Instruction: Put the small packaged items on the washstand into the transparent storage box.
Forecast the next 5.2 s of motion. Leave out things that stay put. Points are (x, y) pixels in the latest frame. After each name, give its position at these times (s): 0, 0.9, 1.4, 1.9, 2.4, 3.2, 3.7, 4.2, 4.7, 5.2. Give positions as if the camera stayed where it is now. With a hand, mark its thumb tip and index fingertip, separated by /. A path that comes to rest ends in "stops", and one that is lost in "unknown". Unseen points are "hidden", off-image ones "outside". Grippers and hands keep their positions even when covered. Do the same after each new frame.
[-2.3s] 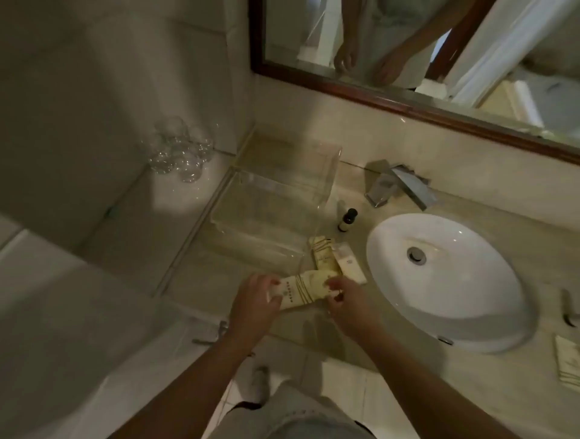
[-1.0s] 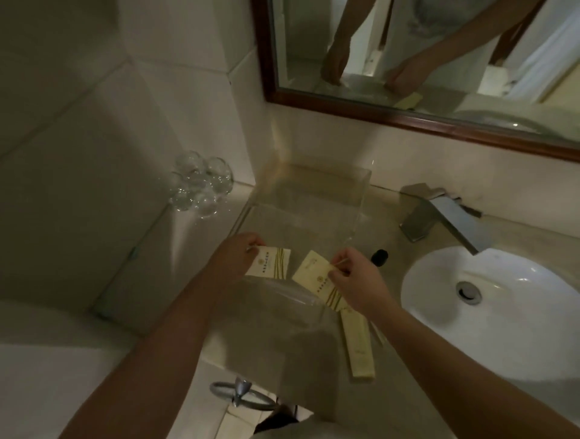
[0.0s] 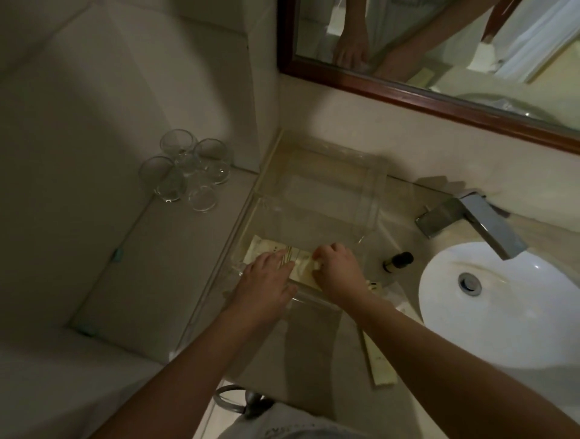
square cream striped sachet: (306, 270) (318, 274) stops
long yellow striped packet: (378, 353) (378, 353) (398, 351) (424, 359) (311, 246) (283, 230) (289, 234) (285, 228) stops
long yellow striped packet: hidden hidden hidden (378, 331) (375, 317) (338, 237) (335, 227) (307, 233) (307, 228) (300, 259)
small dark bottle with white label: (397, 262) (402, 273) (395, 275) stops
left hand: (295, 283)/(293, 259) (378, 361)/(375, 351) (379, 355)/(384, 342) (381, 325)/(383, 328) (274, 231)/(277, 229) (267, 233)/(256, 218) (296, 253)/(292, 232) (284, 253)/(281, 234) (284, 252)/(283, 234) (291, 233)/(297, 243)
right hand: (315, 268)/(314, 254) (417, 281)/(419, 271) (406, 286)/(413, 268) (376, 337)/(388, 316) (380, 324)/(378, 321) (358, 240)/(354, 236) (359, 233)/(357, 223) (330, 243)/(329, 246) (331, 237)/(330, 231) (325, 234)/(320, 234)

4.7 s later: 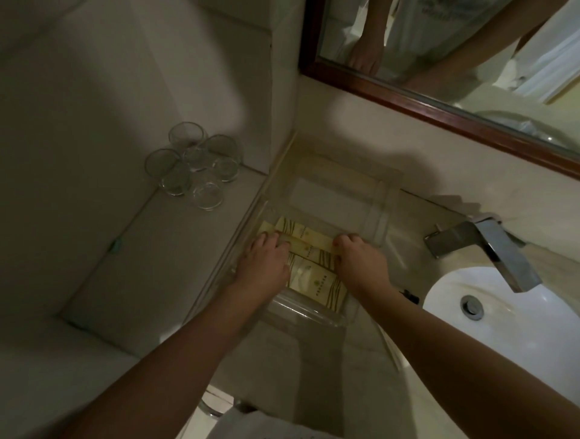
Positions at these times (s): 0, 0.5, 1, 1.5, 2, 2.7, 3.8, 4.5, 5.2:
long yellow striped packet: (312, 236) (302, 269) (307, 237) (308, 231) (297, 227) stops
white translucent amenity packet: (392, 348) (392, 348) hidden hidden hidden hidden (398, 338) (359, 323) (318, 276)
small dark bottle with white label: (407, 296) (407, 296) (407, 296) (407, 296) (407, 296) (407, 296) (407, 296) (399, 296) (379, 269)
left hand: (287, 260)/(287, 241) (296, 243)/(302, 254) (303, 239)/(306, 240) (318, 281)/(312, 254) (304, 282)/(297, 252) (304, 259)/(290, 226) (390, 355)/(397, 336) (366, 326)/(353, 304) (315, 276)/(306, 262)
right hand: (336, 249)/(336, 242) (331, 247)/(327, 247) (336, 266)/(333, 264) (341, 255)/(336, 256) (327, 269)/(335, 242) (318, 276)/(327, 243) (404, 349)/(419, 332) (410, 317)/(415, 307) (387, 283)/(388, 274)

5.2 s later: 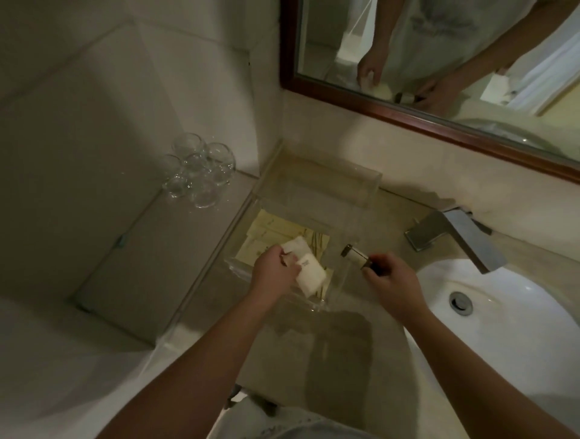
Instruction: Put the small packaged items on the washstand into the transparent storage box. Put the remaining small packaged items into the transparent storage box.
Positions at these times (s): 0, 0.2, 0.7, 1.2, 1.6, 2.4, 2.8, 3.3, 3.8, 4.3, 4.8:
white translucent amenity packet: (304, 266) (300, 268) (312, 277) (308, 278) (299, 283) (302, 278) stops
small dark bottle with white label: (360, 259) (353, 250) (339, 253) (297, 239) (266, 235) stops
left hand: (298, 264)/(291, 252) (298, 271)/(277, 235) (301, 274)/(291, 246) (314, 307)/(313, 273) (309, 312)/(306, 278) (284, 284)/(272, 254) (283, 285)/(271, 254) (325, 311)/(317, 273) outside outside outside
right hand: (364, 268)/(365, 260) (355, 260)/(357, 252) (342, 260)/(342, 252) (301, 246)/(299, 242) (269, 241)/(270, 232) (264, 245)/(266, 233) (265, 245)/(267, 231) (354, 289)/(359, 276) outside outside outside

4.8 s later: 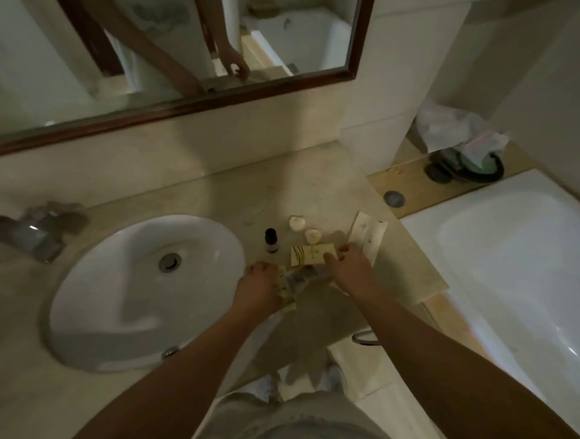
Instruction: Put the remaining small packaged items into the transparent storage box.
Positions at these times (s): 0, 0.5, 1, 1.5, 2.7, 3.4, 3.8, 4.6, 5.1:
square cream striped sachet: (284, 291) (277, 306) (205, 335) outside outside outside outside outside outside
square cream striped sachet: (314, 254) (313, 249) (212, 268) outside outside outside outside outside outside
left hand: (282, 296)/(276, 272) (278, 302)/(256, 286) (192, 337)/(191, 333) outside outside outside outside outside outside
right hand: (326, 252)/(339, 248) (332, 247)/(335, 231) (236, 259)/(230, 259) outside outside outside outside outside outside

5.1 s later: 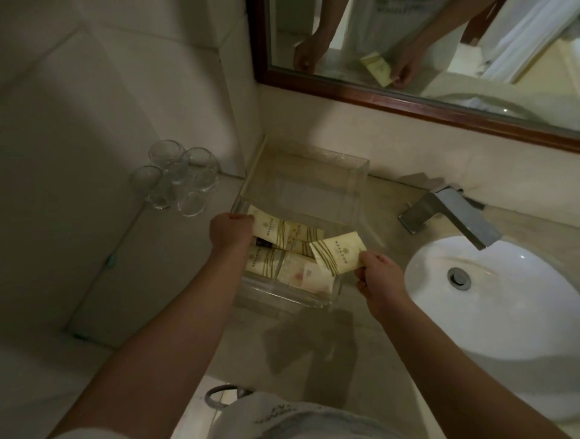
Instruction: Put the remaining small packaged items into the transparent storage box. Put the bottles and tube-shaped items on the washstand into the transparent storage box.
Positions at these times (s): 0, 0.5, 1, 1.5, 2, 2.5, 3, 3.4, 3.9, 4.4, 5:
square cream striped sachet: (269, 227) (294, 226) (266, 223) (251, 265) (245, 256) (245, 256) hidden hidden hidden hidden hidden
square cream striped sachet: (339, 253) (351, 249) (316, 240) (307, 255) (284, 262) (280, 261) (256, 260) (259, 259) (259, 254) (245, 251) (245, 251)
left hand: (252, 215)/(248, 215) (279, 211)/(275, 215) (243, 215)/(241, 217) (235, 255)/(229, 256) (236, 251)/(224, 244) (250, 250)/(244, 237) (242, 254)/(236, 249) (248, 261)/(227, 251) (268, 280)/(260, 266) (548, 437)/(547, 407) outside
right hand: (361, 256)/(353, 255) (363, 258)/(364, 256) (340, 237)/(338, 234) (319, 268)/(319, 264) (291, 274)/(300, 265) (299, 258)/(294, 257) (302, 248)/(300, 246) (313, 275)/(310, 275) (367, 317)/(364, 318) outside outside

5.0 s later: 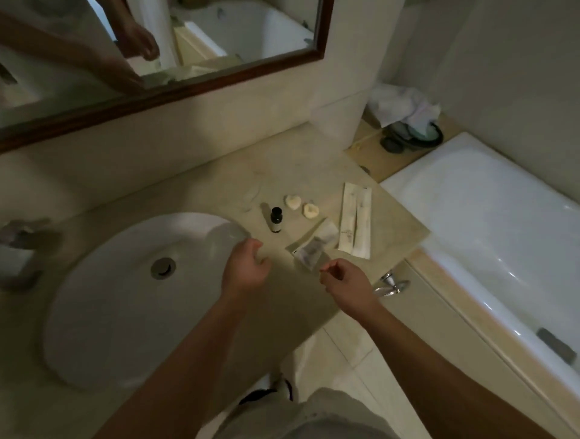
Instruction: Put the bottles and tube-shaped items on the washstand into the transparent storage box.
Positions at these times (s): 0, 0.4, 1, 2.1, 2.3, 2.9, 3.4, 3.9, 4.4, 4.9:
small dark bottle with white label: (275, 219) (276, 218) (277, 220) (74, 397) outside outside outside outside outside outside
long white toothbrush packet: (348, 217) (348, 217) (344, 220) (217, 230) (78, 342) outside outside outside outside outside
left hand: (266, 260)/(259, 245) (283, 222)/(272, 206) (287, 224)/(279, 221) (95, 401)/(73, 395) outside outside outside outside outside outside
right hand: (321, 274)/(320, 275) (332, 241)/(331, 235) (352, 222)/(343, 216) (223, 242)/(215, 229) (75, 367)/(59, 357) outside outside outside outside outside

